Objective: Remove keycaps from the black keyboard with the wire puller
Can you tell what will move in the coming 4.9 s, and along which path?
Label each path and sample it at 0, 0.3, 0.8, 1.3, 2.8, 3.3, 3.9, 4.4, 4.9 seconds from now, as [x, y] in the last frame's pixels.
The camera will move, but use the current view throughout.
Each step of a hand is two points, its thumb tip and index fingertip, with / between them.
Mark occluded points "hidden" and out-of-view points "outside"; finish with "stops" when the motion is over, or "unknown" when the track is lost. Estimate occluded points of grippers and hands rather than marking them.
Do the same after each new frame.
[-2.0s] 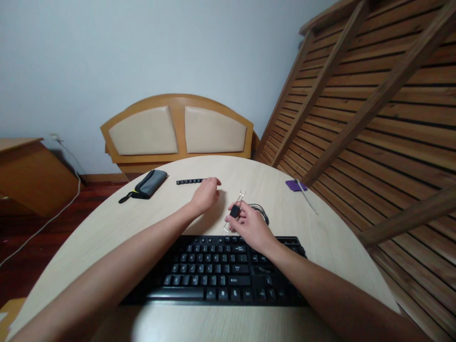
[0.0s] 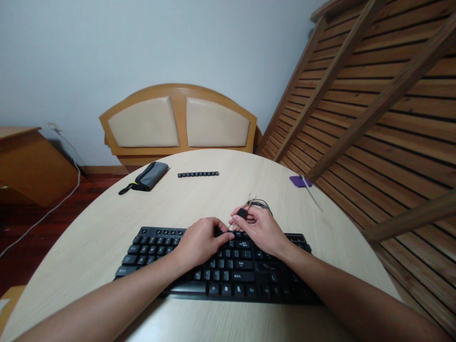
wire keycap puller with black grip: [242, 213] [245, 209] [244, 209] [243, 208] [238, 214] [241, 209] [246, 203] [244, 205] [243, 207]
black keycap: hidden hidden hidden hidden [230, 232] [230, 230] [227, 224] [220, 189] [223, 174]
left hand: [233, 235]/[227, 237] [233, 235]/[227, 236] [233, 235]/[227, 235] [230, 235]/[225, 232] [234, 235]/[233, 232] [234, 235]/[234, 232] [230, 226]/[234, 222] [222, 189]/[221, 188] [226, 175]/[226, 174]
right hand: [233, 217]/[231, 216] [234, 213]/[234, 213] [233, 214]/[233, 207] [233, 215]/[234, 210] [229, 222]/[228, 219] [231, 216]/[231, 213] [235, 210]/[236, 205] [234, 212]/[234, 208] [233, 213]/[233, 210]

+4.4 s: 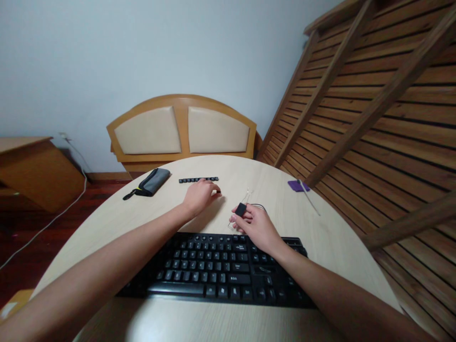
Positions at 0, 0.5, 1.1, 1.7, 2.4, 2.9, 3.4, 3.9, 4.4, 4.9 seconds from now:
black keycap: [219, 194] [222, 179] stops
left hand: [221, 193]/[220, 193] [225, 180]/[225, 179] [222, 179]/[221, 178] [220, 180]/[222, 176] [233, 237]/[233, 233] [237, 241]/[234, 235] [237, 241]/[233, 235] [237, 239]/[233, 235] [238, 240]/[238, 237] [238, 240]/[235, 238]
right hand: [231, 216]/[232, 212] [230, 217]/[231, 214] [230, 219]/[230, 215] [230, 219]/[230, 216] [232, 223]/[233, 216] [234, 225]/[234, 220] [234, 225]/[232, 219] [234, 224]/[230, 220] [234, 220]/[234, 221] [235, 216]/[235, 216]

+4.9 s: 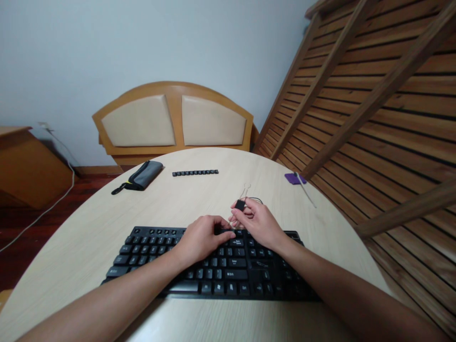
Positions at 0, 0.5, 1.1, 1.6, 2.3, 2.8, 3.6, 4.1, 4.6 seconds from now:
wire keycap puller with black grip: [240, 205] [238, 208] [234, 210] [235, 213] [237, 213] [238, 209] [249, 211] [248, 212] [246, 213]
black keycap: hidden hidden hidden hidden [233, 229] [233, 229] [227, 218] [222, 194] [224, 171]
left hand: [235, 234]/[232, 232] [234, 234]/[230, 230] [234, 233]/[230, 230] [235, 233]/[229, 229] [235, 234]/[232, 230] [234, 233]/[234, 231] [230, 222]/[232, 218] [224, 198]/[224, 194] [224, 173]/[225, 171]
right hand: [232, 210]/[232, 210] [229, 214]/[229, 213] [227, 217]/[228, 221] [229, 222]/[226, 222] [230, 220]/[228, 221] [229, 215]/[231, 218] [238, 208]/[234, 204] [237, 208]/[237, 205] [238, 212]/[236, 209]

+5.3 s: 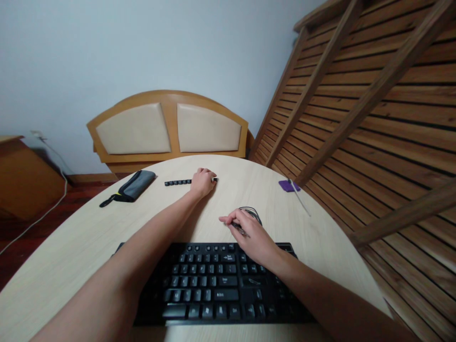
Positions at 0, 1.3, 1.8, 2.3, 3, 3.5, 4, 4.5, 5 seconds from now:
wire keycap puller with black grip: [237, 226] [236, 226] [242, 214] [239, 219] [232, 226] [227, 230] stops
black keyboard: [208, 281] [208, 281] [208, 281] [198, 280] [189, 280] stops
left hand: [215, 181]/[216, 177] [213, 181]/[213, 177] [221, 209]/[224, 204] [228, 259]/[225, 234] [216, 249]/[213, 244] [215, 248]/[214, 242] [218, 247]/[218, 243] stops
right hand: [230, 225]/[228, 226] [228, 224]/[226, 226] [231, 213]/[231, 214] [228, 224]/[227, 224] [220, 228]/[216, 224] [219, 232]/[212, 232] [217, 235]/[212, 230] [217, 234]/[218, 239] [218, 233]/[216, 228]

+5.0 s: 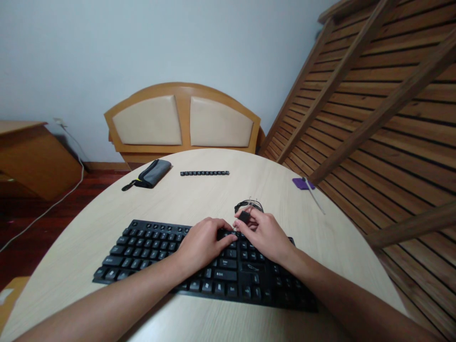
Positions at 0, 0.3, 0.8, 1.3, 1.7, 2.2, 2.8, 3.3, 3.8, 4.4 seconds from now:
wire keycap puller with black grip: [244, 218] [245, 217] [247, 214] [247, 212] [247, 212] [238, 227] [242, 215] [248, 210] stops
left hand: [236, 236]/[233, 233] [236, 236]/[234, 232] [236, 237]/[235, 231] [236, 235]/[233, 231] [226, 235]/[232, 232] [225, 233]/[230, 232] [233, 236]/[231, 232] [234, 231]/[234, 230] [233, 231]/[235, 225] [234, 231]/[240, 224]
right hand: [236, 222]/[233, 218] [236, 220]/[235, 218] [237, 217]/[238, 215] [236, 216]/[238, 212] [237, 217]/[237, 215] [231, 231]/[232, 232] [235, 221]/[238, 228] [238, 215]/[235, 217] [238, 216]/[234, 212] [239, 214]/[236, 211]

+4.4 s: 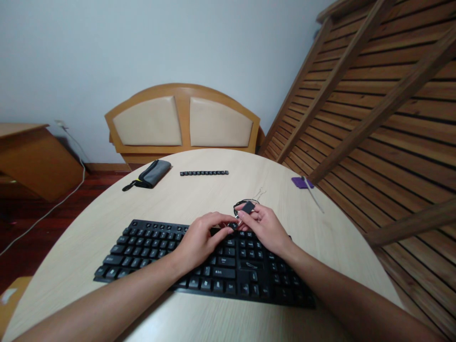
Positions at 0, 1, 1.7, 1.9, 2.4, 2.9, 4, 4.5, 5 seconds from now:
wire keycap puller with black grip: [248, 207] [247, 207] [246, 209] [245, 209] [245, 209] [246, 209] [245, 210] [247, 205] [234, 209]
black keycap: [234, 226] [232, 223] [234, 173] stops
left hand: [232, 229]/[239, 223] [230, 227]/[235, 220] [234, 176]/[235, 174] [234, 174]/[236, 172] [231, 174]/[232, 170] [227, 173]/[228, 172] [232, 174]/[232, 171] [238, 175]/[244, 183] [239, 206]/[242, 211]
right hand: [238, 212]/[235, 210] [237, 210]/[233, 210] [236, 212]/[234, 214] [236, 212]/[234, 214] [236, 213]/[234, 216] [235, 212]/[234, 216] [235, 212]/[234, 216] [240, 210]/[239, 219] [243, 244]/[238, 228]

